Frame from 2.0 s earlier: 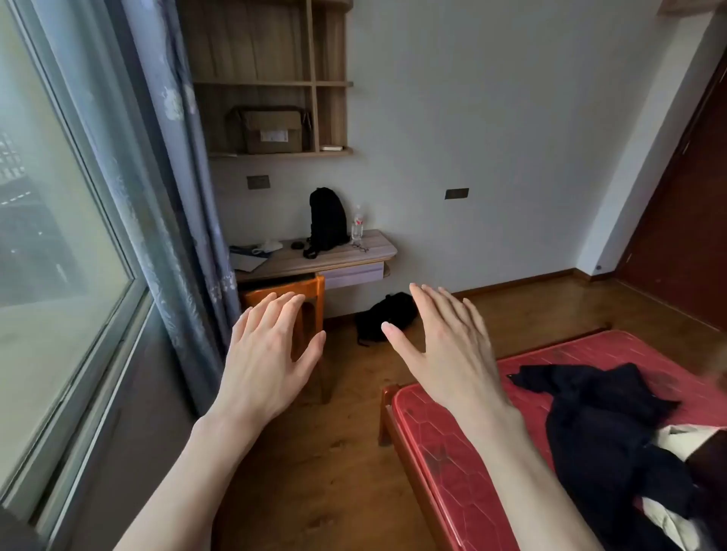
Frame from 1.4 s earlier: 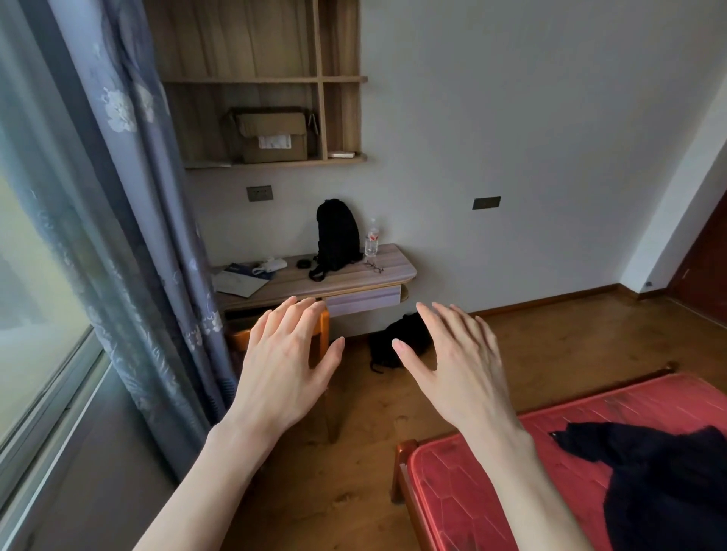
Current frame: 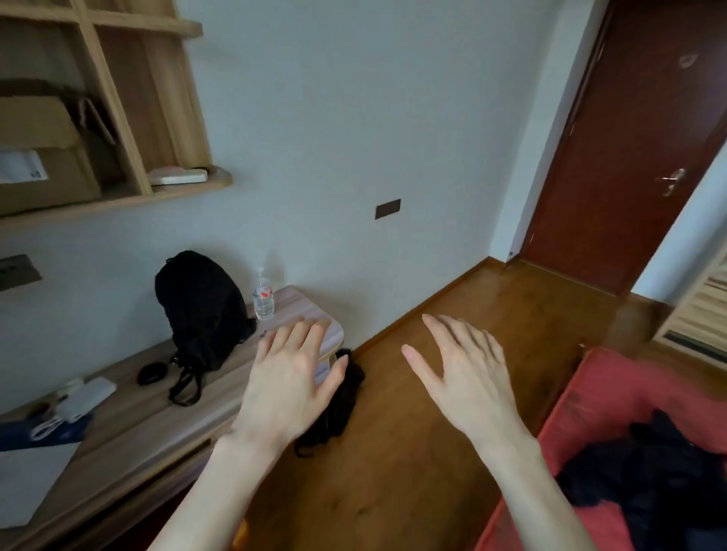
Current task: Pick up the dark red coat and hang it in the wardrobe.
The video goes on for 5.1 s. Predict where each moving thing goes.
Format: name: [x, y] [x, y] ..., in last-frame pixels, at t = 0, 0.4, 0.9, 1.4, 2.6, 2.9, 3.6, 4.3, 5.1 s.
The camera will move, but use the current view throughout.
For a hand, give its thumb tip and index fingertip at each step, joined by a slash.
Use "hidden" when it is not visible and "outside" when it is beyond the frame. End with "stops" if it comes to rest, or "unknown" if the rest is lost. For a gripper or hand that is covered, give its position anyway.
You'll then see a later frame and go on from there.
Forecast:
left hand: [342, 355]/[325, 332] [399, 270]/[388, 254] [455, 235]/[450, 225] [483, 198]/[481, 194] [597, 170]/[597, 167] [619, 170]/[621, 168] [675, 170]/[681, 169] outside outside
right hand: [410, 347]/[429, 322] [453, 271]/[469, 262] [494, 240]/[513, 239] [511, 202]/[530, 202] [622, 173]/[642, 174] [641, 172]/[660, 174] [691, 171]/[715, 175] outside outside

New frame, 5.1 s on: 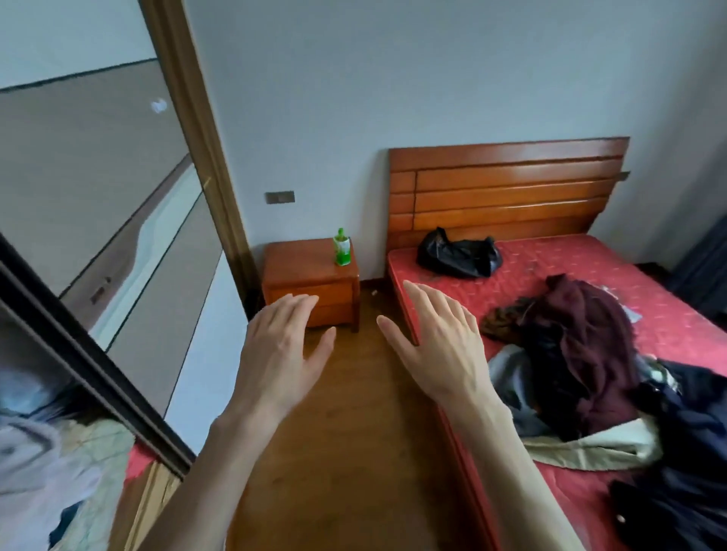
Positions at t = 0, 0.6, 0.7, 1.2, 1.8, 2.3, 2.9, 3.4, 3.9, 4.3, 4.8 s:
dark red coat: [582, 347] [582, 347] [582, 347] [582, 347] [582, 347] [582, 347] [582, 347] [582, 347] [583, 328] [583, 303] [600, 253]
left hand: [337, 329]/[316, 299] [453, 275]/[445, 255] [474, 272]/[467, 251] [559, 266]/[556, 250] [595, 270]/[594, 261] [570, 271]/[572, 269] [534, 336]/[543, 335] [516, 348]/[542, 347] [528, 329]/[538, 329] [543, 315]/[541, 315] [582, 259]/[573, 248]
right hand: [384, 315]/[408, 281] [509, 282]/[542, 269] [526, 278]/[559, 267] [619, 290]/[657, 287] [638, 290]/[673, 296] [596, 291]/[618, 291] [545, 355]/[560, 356] [539, 391]/[556, 381] [560, 382]/[570, 378] [583, 362]/[592, 358] [644, 281]/[653, 277]

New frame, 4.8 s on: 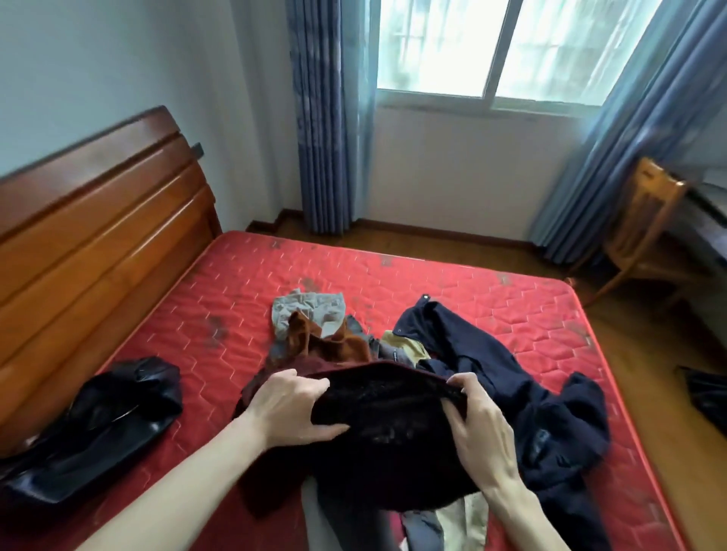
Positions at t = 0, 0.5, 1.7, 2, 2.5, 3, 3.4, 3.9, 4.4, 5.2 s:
dark red coat: [375, 426] [391, 440] [401, 418] [372, 463] outside hidden hidden hidden hidden hidden
left hand: [338, 420]/[306, 408] [304, 337]/[294, 317] [294, 315]/[285, 303] [233, 387]/[208, 384] unknown
right hand: [443, 401]/[448, 389] [473, 328]/[481, 309] [446, 287]/[470, 283] [391, 305]/[414, 297] outside/[136, 533] unknown

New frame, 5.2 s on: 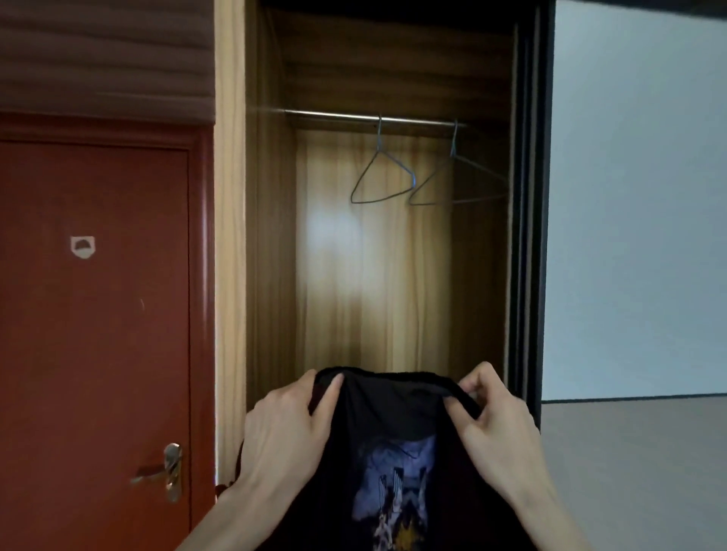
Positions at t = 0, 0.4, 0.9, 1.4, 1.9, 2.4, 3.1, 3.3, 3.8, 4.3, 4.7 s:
dark red coat: [389, 471] [387, 401] [369, 375] [363, 347] [350, 350] [342, 375] [350, 458] [344, 500] outside outside outside
blue wire hanger: [383, 176] [383, 176] [383, 176] [383, 176] [385, 180] [369, 210] [411, 350] [439, 383] outside outside outside
left hand: [340, 380]/[324, 381] [354, 339]/[339, 349] [364, 314]/[341, 318] [365, 288]/[342, 290] [356, 265]/[335, 281] [352, 278]/[332, 297] [346, 333]/[331, 351] [345, 357]/[326, 378] [354, 412]/[342, 437] [443, 480]/[413, 498] [514, 535]/[461, 533]
right hand: [445, 399]/[465, 399] [428, 371]/[445, 367] [421, 236]/[429, 235] [388, 172]/[399, 144] [392, 173]/[393, 168] [385, 213]/[382, 221] [402, 303]/[399, 320] [427, 327]/[421, 345] [515, 481]/[509, 512] outside outside

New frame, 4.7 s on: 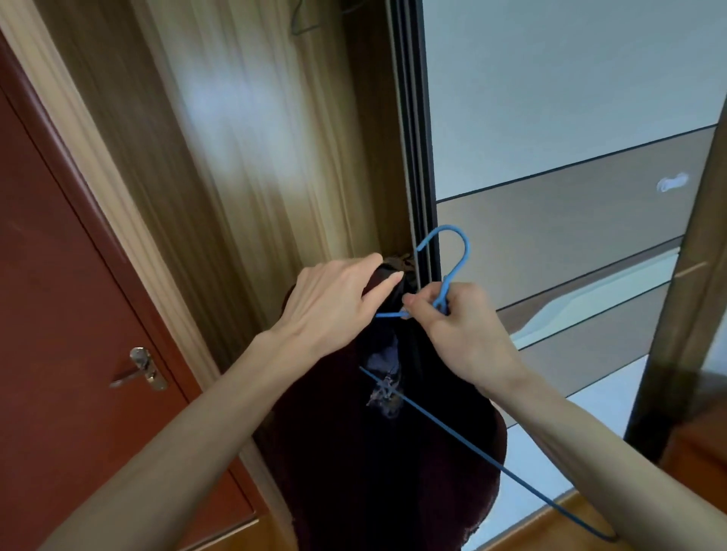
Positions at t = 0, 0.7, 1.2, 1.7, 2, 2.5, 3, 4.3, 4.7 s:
dark red coat: [381, 426] [420, 436] [406, 453] [397, 461] [408, 468] [427, 461] [446, 458] [462, 423] [469, 417]
blue wire hanger: [432, 358] [482, 361] [448, 338] [423, 338] [378, 349] [388, 341] [436, 330] [429, 281] [450, 286]
left hand: [399, 273]/[365, 288] [445, 316]/[412, 316] [403, 293]/[370, 310] [378, 300]/[343, 325] [339, 328]/[312, 344] [347, 326]/[317, 347] [392, 321]/[365, 338] [383, 274]/[354, 300] [410, 278]/[385, 293]
right hand: [408, 291]/[410, 319] [465, 292]/[457, 302] [489, 372]/[467, 359] [475, 423]/[479, 404] [516, 361]/[498, 338] [528, 297]/[527, 286] [513, 309]/[515, 296] [523, 311]/[498, 269] [524, 309]/[524, 287]

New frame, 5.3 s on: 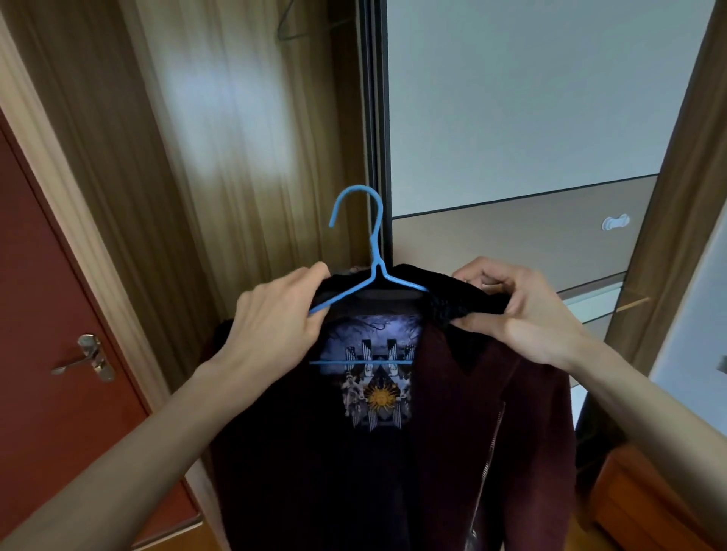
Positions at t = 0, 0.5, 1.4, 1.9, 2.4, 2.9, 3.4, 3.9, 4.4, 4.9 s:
dark red coat: [386, 420] [385, 435] [399, 379] [375, 277] [308, 162] [283, 117] [262, 76] [227, 79] [231, 96] [235, 142]
blue wire hanger: [375, 304] [375, 318] [385, 265] [346, 183] [274, 34] outside outside outside outside outside
left hand: [326, 301]/[325, 285] [332, 309]/[304, 323] [346, 251]/[333, 248] [315, 174]/[307, 177] [254, 29]/[244, 37] [193, 7]/outside outside outside outside [182, 22]/[174, 24]
right hand: [451, 318]/[453, 298] [447, 341]/[439, 314] [456, 266]/[454, 268] [427, 188]/[440, 218] [336, 36]/[359, 68] outside outside outside outside [218, 29]/outside

